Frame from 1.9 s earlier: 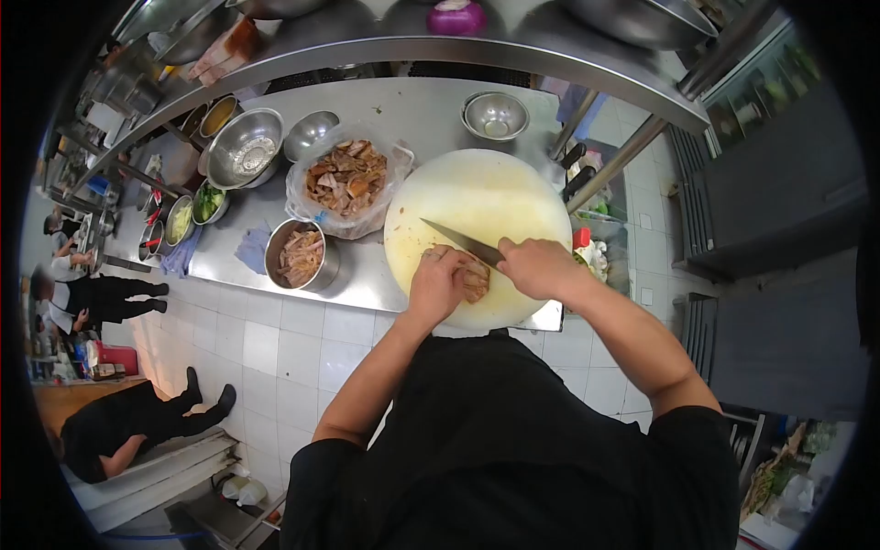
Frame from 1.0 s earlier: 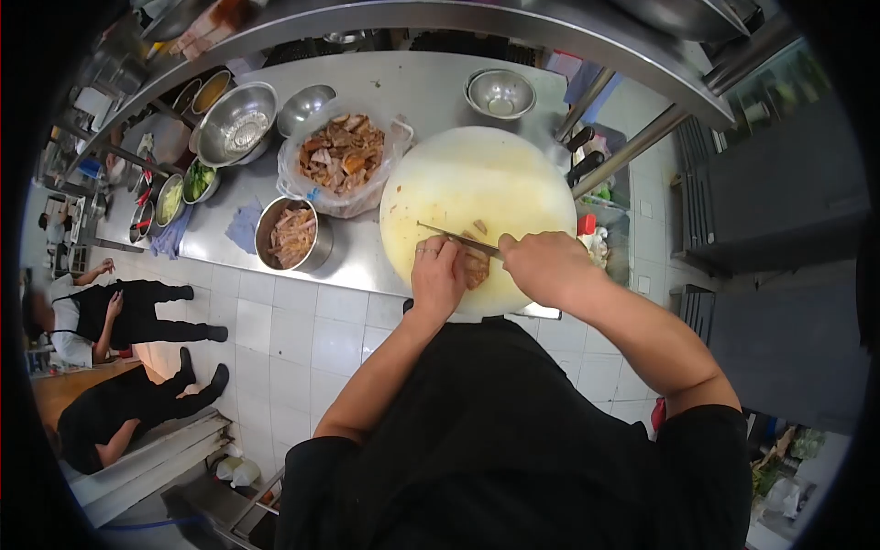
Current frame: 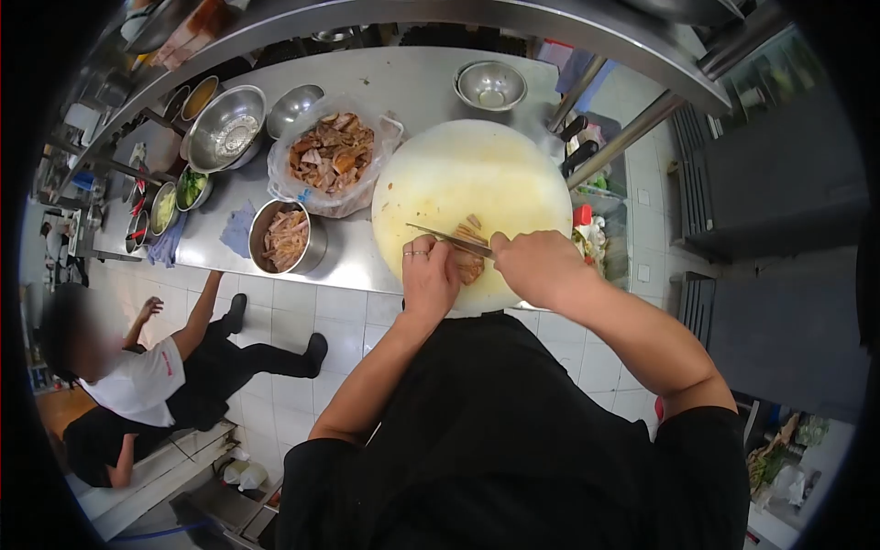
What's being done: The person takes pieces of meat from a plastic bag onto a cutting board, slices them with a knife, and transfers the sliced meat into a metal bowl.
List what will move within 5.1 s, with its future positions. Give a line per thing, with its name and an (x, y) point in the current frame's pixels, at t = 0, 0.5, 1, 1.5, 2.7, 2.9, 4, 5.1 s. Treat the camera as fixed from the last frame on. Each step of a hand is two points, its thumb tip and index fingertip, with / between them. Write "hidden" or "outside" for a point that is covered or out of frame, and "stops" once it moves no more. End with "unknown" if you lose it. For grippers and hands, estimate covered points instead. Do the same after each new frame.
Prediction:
chef's knife with black handle: (466, 245) (459, 244) (465, 250) (457, 250) (466, 267) (456, 262) (526, 233) (367, 243)
left hand: (446, 254)/(448, 248) (447, 256)/(447, 252) (446, 259)/(446, 254) (446, 261)/(445, 258) (451, 277)/(446, 262) (450, 276)/(446, 261) (463, 282)/(441, 246) (275, 201)/(275, 200)
right hand: (502, 265)/(514, 252) (493, 260)/(505, 248) (500, 274)/(513, 261) (487, 273)/(505, 263) (495, 294)/(513, 282) (489, 290)/(505, 279) (544, 246)/(543, 256) (387, 269)/(388, 264)

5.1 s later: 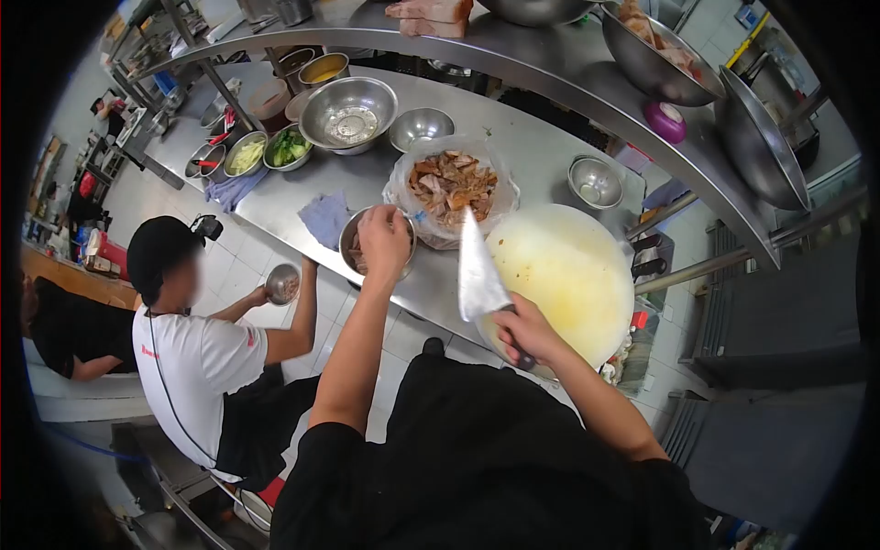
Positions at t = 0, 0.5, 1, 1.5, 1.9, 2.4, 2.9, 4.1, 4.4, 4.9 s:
chef's knife with black handle: (483, 286) (558, 298) (559, 294) (558, 294) (557, 295) (555, 297) (550, 301) (572, 292) (566, 292) (555, 291)
piece of cooked meat: hidden hidden hidden hidden hidden (460, 172) (446, 168) (554, 303) stops
left hand: (400, 209)/(396, 208) (466, 202)/(460, 180) (465, 171)/(464, 171) (463, 203)/(472, 191) (482, 213)/(473, 193) (457, 170)/(452, 162) (450, 168)/(445, 162) (552, 306)/(551, 292) (547, 309)/(545, 293) (544, 311)/(541, 301)
right hand: (494, 316)/(492, 311) (551, 327)/(554, 325) (551, 324)/(553, 323) (550, 323)/(553, 323) (550, 324)/(553, 323) (549, 329)/(554, 328) (548, 334)/(552, 327) (594, 310)/(599, 301) (586, 315)/(595, 307) (576, 318)/(586, 309)

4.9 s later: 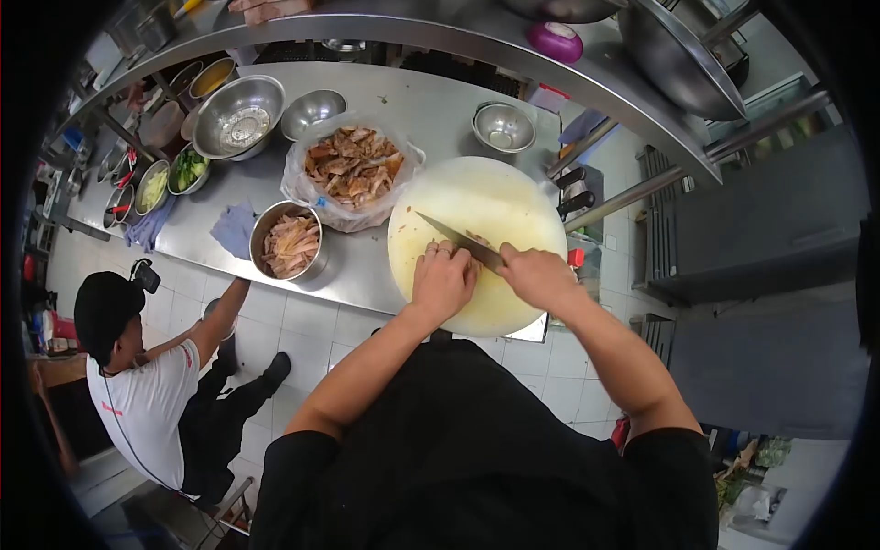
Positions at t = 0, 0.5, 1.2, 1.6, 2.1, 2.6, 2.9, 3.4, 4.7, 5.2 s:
chef's knife with black handle: (474, 247) (476, 249) (472, 260) (465, 268) (463, 265) (464, 267) (454, 265) (460, 262) (474, 272) (471, 269)
left hand: (468, 270)/(463, 262) (462, 271)/(460, 267) (459, 275)/(455, 271) (454, 282)/(452, 275) (451, 282)/(449, 277) (449, 281)/(449, 276) (448, 282)/(448, 276) (446, 283)/(448, 276) stops
right hand: (503, 271)/(513, 260) (502, 269)/(511, 257) (499, 281)/(509, 266) (496, 291)/(505, 278) (493, 285)/(499, 268) (490, 284)/(498, 270) (482, 290)/(494, 280) (485, 282)/(494, 273) (501, 289)/(512, 277) (496, 286)/(506, 277)

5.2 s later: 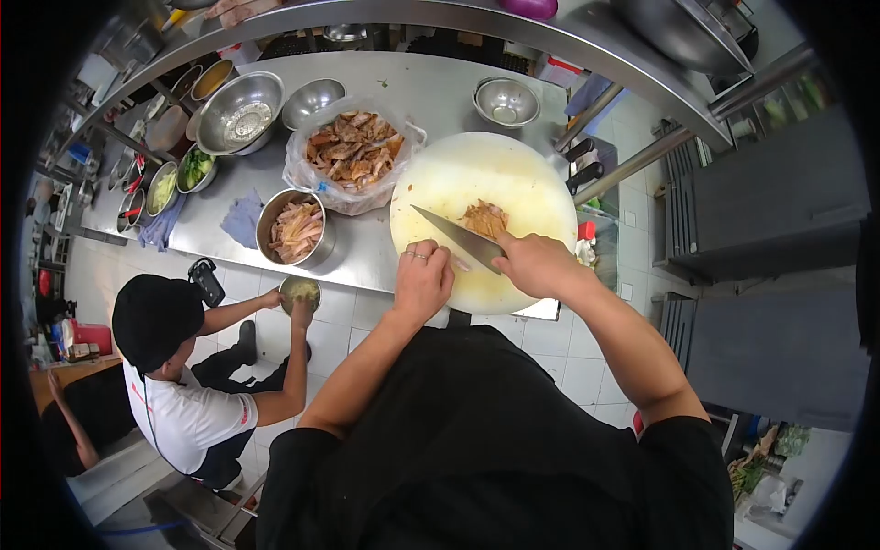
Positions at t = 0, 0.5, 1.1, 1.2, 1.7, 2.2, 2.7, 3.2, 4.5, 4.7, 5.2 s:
chef's knife with black handle: (473, 243) (461, 256) (514, 216) (503, 241) (502, 267) (331, 239) (481, 216) (490, 213) (481, 215) (477, 218) (477, 225)
piece of cooked meat: (483, 223) (482, 231) (488, 233) (479, 251) (474, 241) (299, 215) hidden hidden hidden hidden hidden
left hand: (444, 262)/(446, 254) (442, 263)/(445, 253) (502, 289)/(468, 229) (504, 284)/(457, 223) (505, 261)/(490, 230) (297, 203)/(282, 198) (334, 164)/(332, 156) (360, 133)/(355, 119) (356, 176)/(354, 159) (353, 165)/(344, 154) (391, 167)/(384, 172)
right hand: (499, 260)/(510, 252) (489, 279)/(501, 271) (549, 250)/(549, 240) (537, 266)/(538, 257) (504, 290)/(508, 293) (346, 268)/(352, 262) (477, 253)/(482, 247) (481, 247)/(485, 243) (480, 251)/(484, 245) (480, 256)/(483, 248) (491, 258)/(490, 243)

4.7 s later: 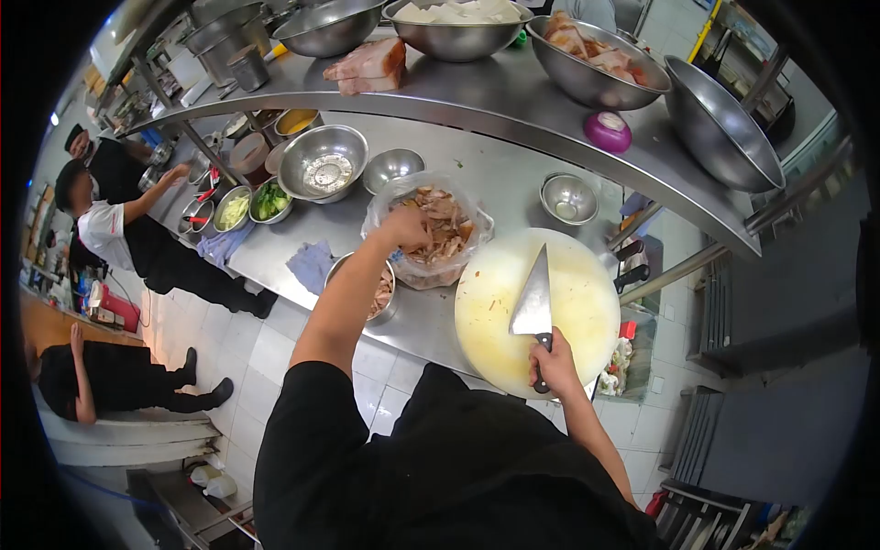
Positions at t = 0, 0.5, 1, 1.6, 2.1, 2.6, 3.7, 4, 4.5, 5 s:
chef's knife with black handle: (533, 311) (534, 317) (558, 328) (543, 313) (570, 324) (549, 331) (541, 321) (540, 330) (537, 306) (526, 327)
piece of cooked meat: hidden (470, 260) (532, 337) (523, 319) (540, 342) (543, 351) (529, 333) (534, 339) stops
left hand: (427, 242)/(419, 229) (467, 255)/(459, 258) (523, 334)/(522, 325) (515, 334)/(518, 325) (531, 341)/(534, 335) (532, 346)/(535, 340) (520, 343)/(525, 339) (519, 330)/(523, 325) (506, 350)/(504, 338) (511, 357)/(510, 349)
right hand: (532, 345)/(535, 339) (542, 349)/(542, 334) (581, 346)/(586, 339) (565, 331)/(572, 325) (589, 347)/(597, 340) (571, 354)/(577, 351) (559, 341)/(569, 337) (573, 355)/(573, 350) (559, 342)/(567, 336) (547, 348)/(551, 323)

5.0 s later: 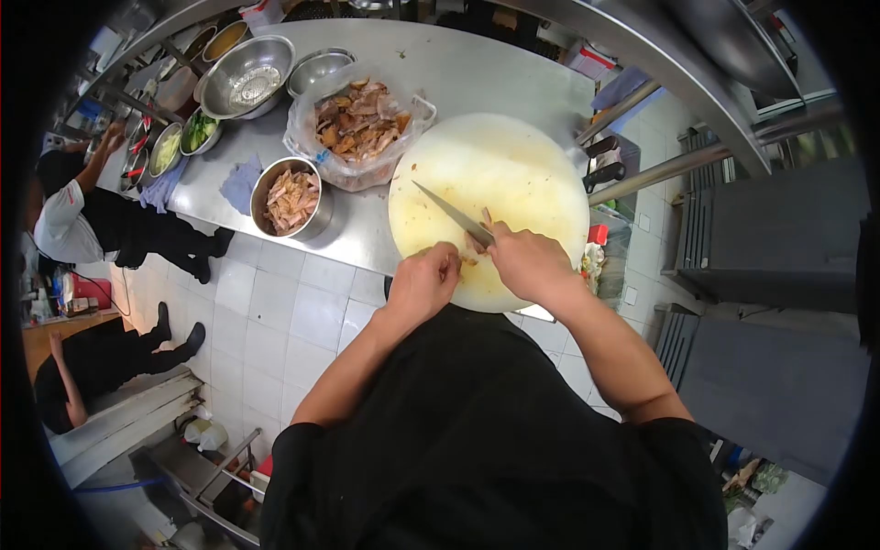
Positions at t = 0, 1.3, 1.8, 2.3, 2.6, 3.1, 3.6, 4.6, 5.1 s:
chef's knife with black handle: (470, 227) (463, 245) (458, 250) (551, 251) (482, 253) (338, 214) (525, 231) (520, 229) (518, 229)
piece of cooked meat: (473, 243) (482, 235) (483, 237) (480, 241) (399, 214) (299, 187) hidden hidden hidden
left hand: (454, 263)/(453, 253) (443, 259)/(453, 257) (438, 262)/(447, 255) (474, 265)/(452, 217) (484, 235)/(469, 202) (297, 184)/(280, 175) (412, 180)/(413, 163) (355, 105)/(357, 85) (346, 92)/(343, 90)
right hand: (496, 253)/(502, 222) (493, 260)/(499, 254) (488, 270)/(497, 265) (567, 267)/(562, 275) (477, 265)/(477, 274) (354, 226)/(357, 234) (531, 256)/(525, 253) (526, 254)/(522, 255) (520, 259)/(521, 257)

